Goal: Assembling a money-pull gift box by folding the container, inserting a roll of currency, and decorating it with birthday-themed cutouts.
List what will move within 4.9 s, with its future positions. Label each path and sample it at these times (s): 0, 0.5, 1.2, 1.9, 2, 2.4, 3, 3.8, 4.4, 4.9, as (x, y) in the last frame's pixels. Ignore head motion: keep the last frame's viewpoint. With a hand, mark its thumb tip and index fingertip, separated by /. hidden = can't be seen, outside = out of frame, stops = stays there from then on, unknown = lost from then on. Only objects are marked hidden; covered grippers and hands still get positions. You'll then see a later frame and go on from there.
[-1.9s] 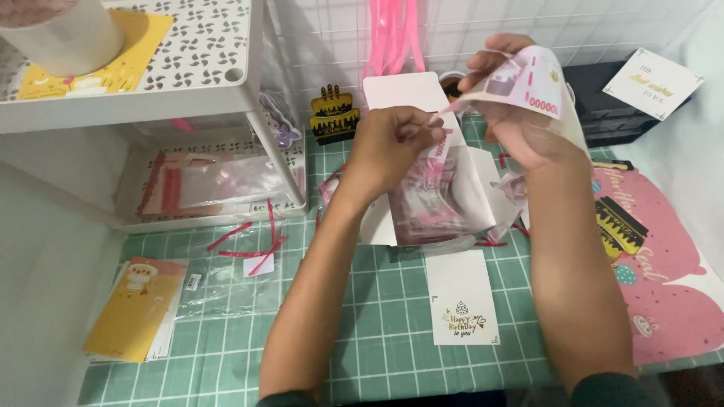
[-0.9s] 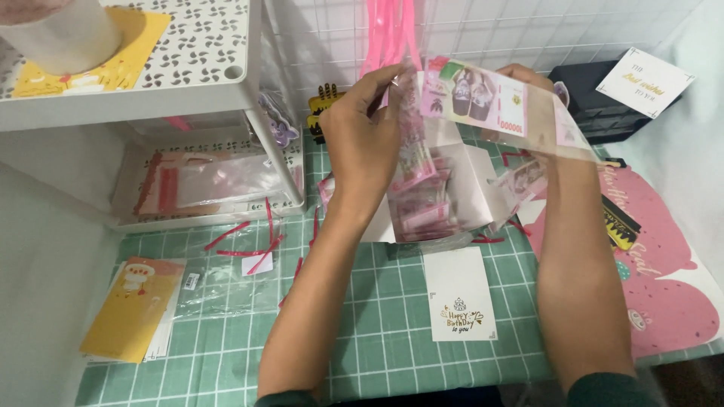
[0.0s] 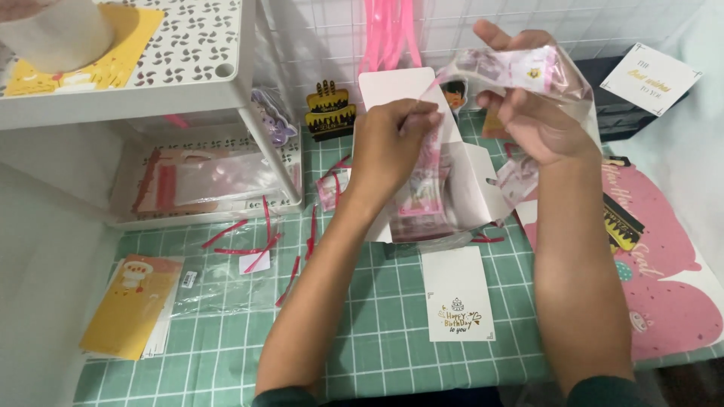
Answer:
strip of pink banknotes in clear sleeves: (464, 90) (460, 99) (489, 106) (494, 131) (494, 150) (482, 171) (478, 166) (528, 128) (511, 94) (507, 163)
left hand: (434, 114)/(440, 110) (464, 116)/(406, 43) (434, 92)/(435, 88) (434, 86)/(436, 79) (433, 85)/(435, 79) (432, 91)/(438, 84) (427, 83)/(430, 80) (431, 98)/(435, 93) (457, 86)/(466, 74) (432, 145)/(459, 114)
right hand: (512, 96)/(516, 47) (493, 82)/(510, 90) (496, 165)/(486, 135) (508, 245)/(514, 198) (512, 244)/(519, 200) (558, 212)/(594, 177) (536, 191)/(535, 183) (665, 67)/(715, 39) outside (665, 53)/(704, 41)

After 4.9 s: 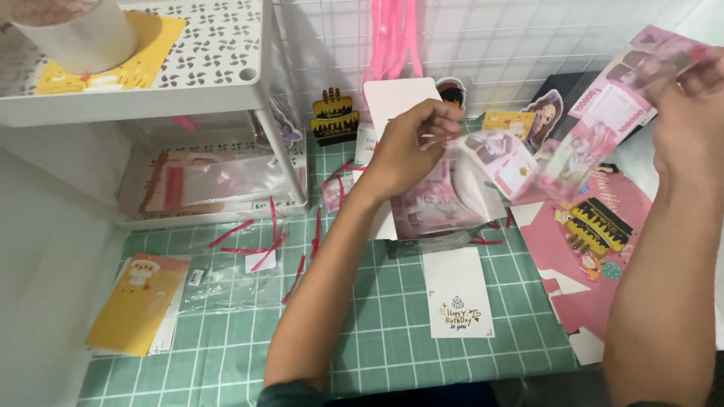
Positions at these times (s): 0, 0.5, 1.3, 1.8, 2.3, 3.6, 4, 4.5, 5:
strip of pink banknotes in clear sleeves: (503, 164) (510, 172) (487, 148) (460, 151) (455, 157) (446, 154) (446, 158) (446, 151) (445, 153)
left hand: (435, 146)/(460, 117) (408, 174)/(453, 158) (458, 204)/(433, 188) (436, 209)/(415, 186) (461, 123)/(437, 142) (444, 130)/(421, 139) (442, 157)/(406, 149) (433, 154)/(418, 149) (453, 132)/(433, 121)
right hand: (645, 65)/(680, 54) (639, 41)/(646, 40) (542, 21)/(558, 18) (499, 63)/(512, 55) (481, 77)/(500, 71) (515, 26)/(495, 41) (513, 21)/outside (488, 44)/outside (479, 55)/(509, 27)

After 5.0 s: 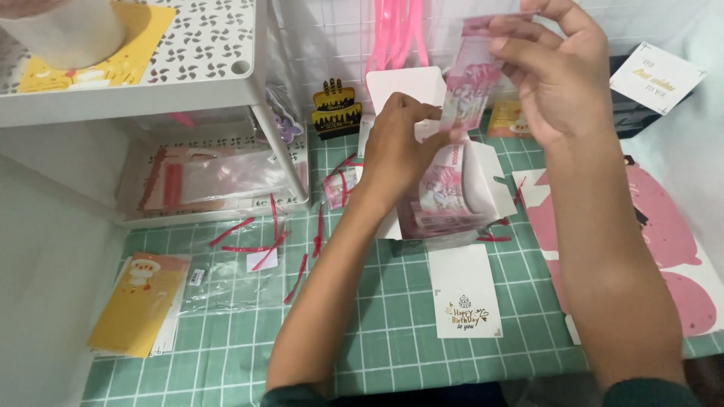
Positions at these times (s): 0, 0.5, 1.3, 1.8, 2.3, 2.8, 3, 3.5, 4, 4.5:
strip of pink banknotes in clear sleeves: (452, 153) (450, 163) (455, 156) (452, 173) (455, 186) (452, 190) (462, 184) (461, 185) (445, 192) (440, 198)
left hand: (461, 130)/(440, 118) (442, 157)/(438, 163) (409, 215)/(426, 217) (397, 196)/(419, 205) (443, 174)/(443, 167) (445, 207)/(452, 203) (437, 220)/(441, 216) (438, 216)/(431, 180) (429, 195)/(418, 178) (412, 166)/(406, 140)
right hand: (491, 47)/(525, 16) (517, 61)/(545, 22) (485, 94)/(513, 56) (487, 123)/(513, 82) (496, 119)/(501, 111) (491, 111)/(473, 118) (488, 88)/(478, 93) (483, 89)/(490, 77) (448, 125)/(453, 115) (440, 159)/(442, 142)

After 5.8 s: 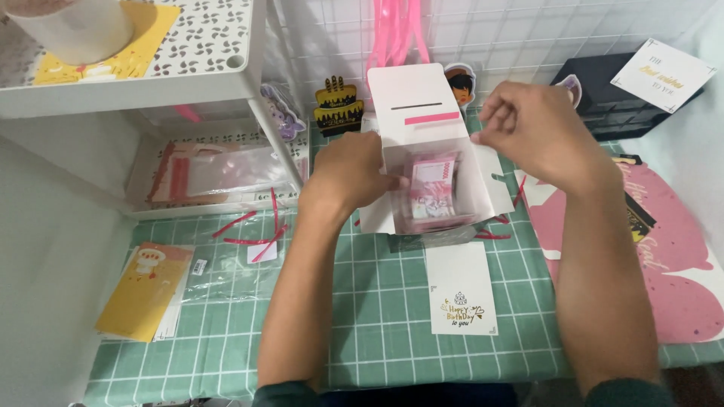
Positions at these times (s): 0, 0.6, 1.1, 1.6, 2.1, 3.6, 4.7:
strip of pink banknotes in clear sleeves: (432, 190) (437, 196) (438, 217) (440, 214) (436, 220) (418, 218) (418, 214)
white gift box with slotted lid: (431, 172) (434, 174) (435, 175) (429, 192) stops
left hand: (403, 188)/(377, 175) (399, 196)/(394, 168) (384, 219)/(393, 197) (452, 221)/(453, 209) (437, 219)/(431, 219) (402, 252)/(410, 251) (406, 250)/(417, 250)
right hand: (475, 140)/(486, 130) (473, 183)/(490, 195) (483, 205)/(487, 208) (450, 188)/(462, 167) (435, 203)/(444, 179) (451, 216)/(451, 218) (437, 178)/(439, 169)

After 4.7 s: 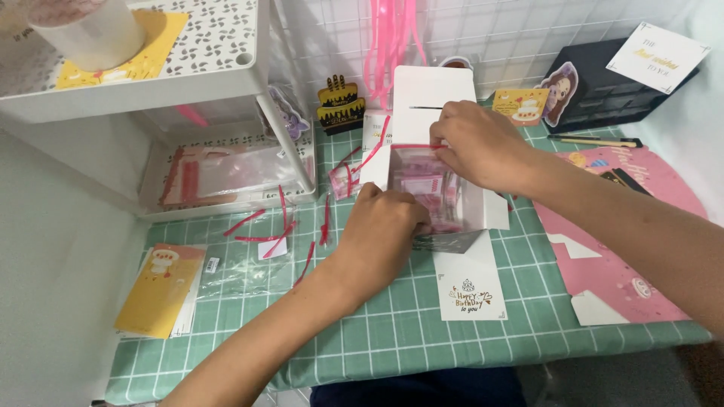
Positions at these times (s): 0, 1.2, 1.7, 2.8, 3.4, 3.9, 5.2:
strip of pink banknotes in clear sleeves: (424, 192) (434, 174) (424, 157) (439, 154) (441, 150) (438, 152) (428, 172)
left hand: (415, 227)/(425, 226) (434, 123)/(427, 128) (428, 86)/(429, 87) (419, 67)/(420, 64) (432, 71)/(432, 70) (432, 66)/(430, 88) (392, 151)/(387, 143)
right hand: (442, 157)/(443, 148) (447, 105)/(450, 107) (445, 81)/(442, 87) (451, 91)/(453, 87) (462, 60)/(458, 65) outside (480, 129)/(476, 149)

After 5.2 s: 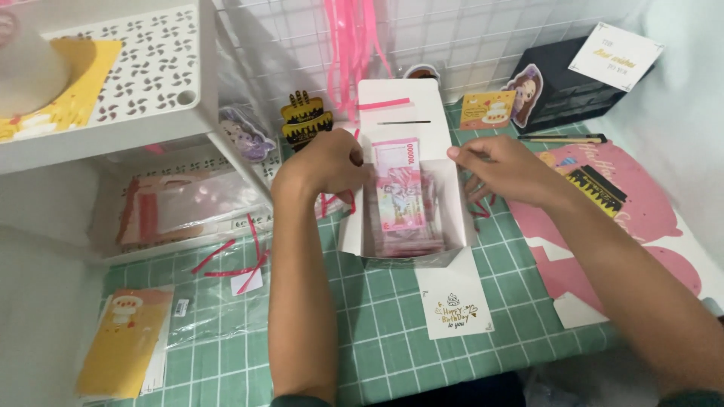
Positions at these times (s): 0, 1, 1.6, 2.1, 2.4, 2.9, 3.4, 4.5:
strip of pink banknotes in clear sleeves: (400, 198) (403, 213) (389, 214) (386, 213) (384, 217) stops
white gift box with slotted lid: (405, 190) (405, 202) (401, 202) (397, 204) (396, 196) stops
yellow and black birthday cake cutout: hidden (598, 198) (585, 162) (470, 74) (473, 45) (482, 91) (452, 82) (495, 30)
left hand: (361, 181)/(356, 170) (369, 183)/(345, 188) (386, 130)/(366, 113) (376, 137)/(376, 142) (367, 144)/(366, 158) (375, 176)/(379, 176) (370, 180)/(370, 178) (379, 146)/(365, 134)
right hand: (451, 153)/(448, 170) (567, 212)/(604, 153) (566, 144)/(597, 153) (478, 66)/(486, 42) (485, 56)/(508, 23) (492, 97)/(502, 57) (457, 87)/(458, 47) (514, 37)/(560, 4)

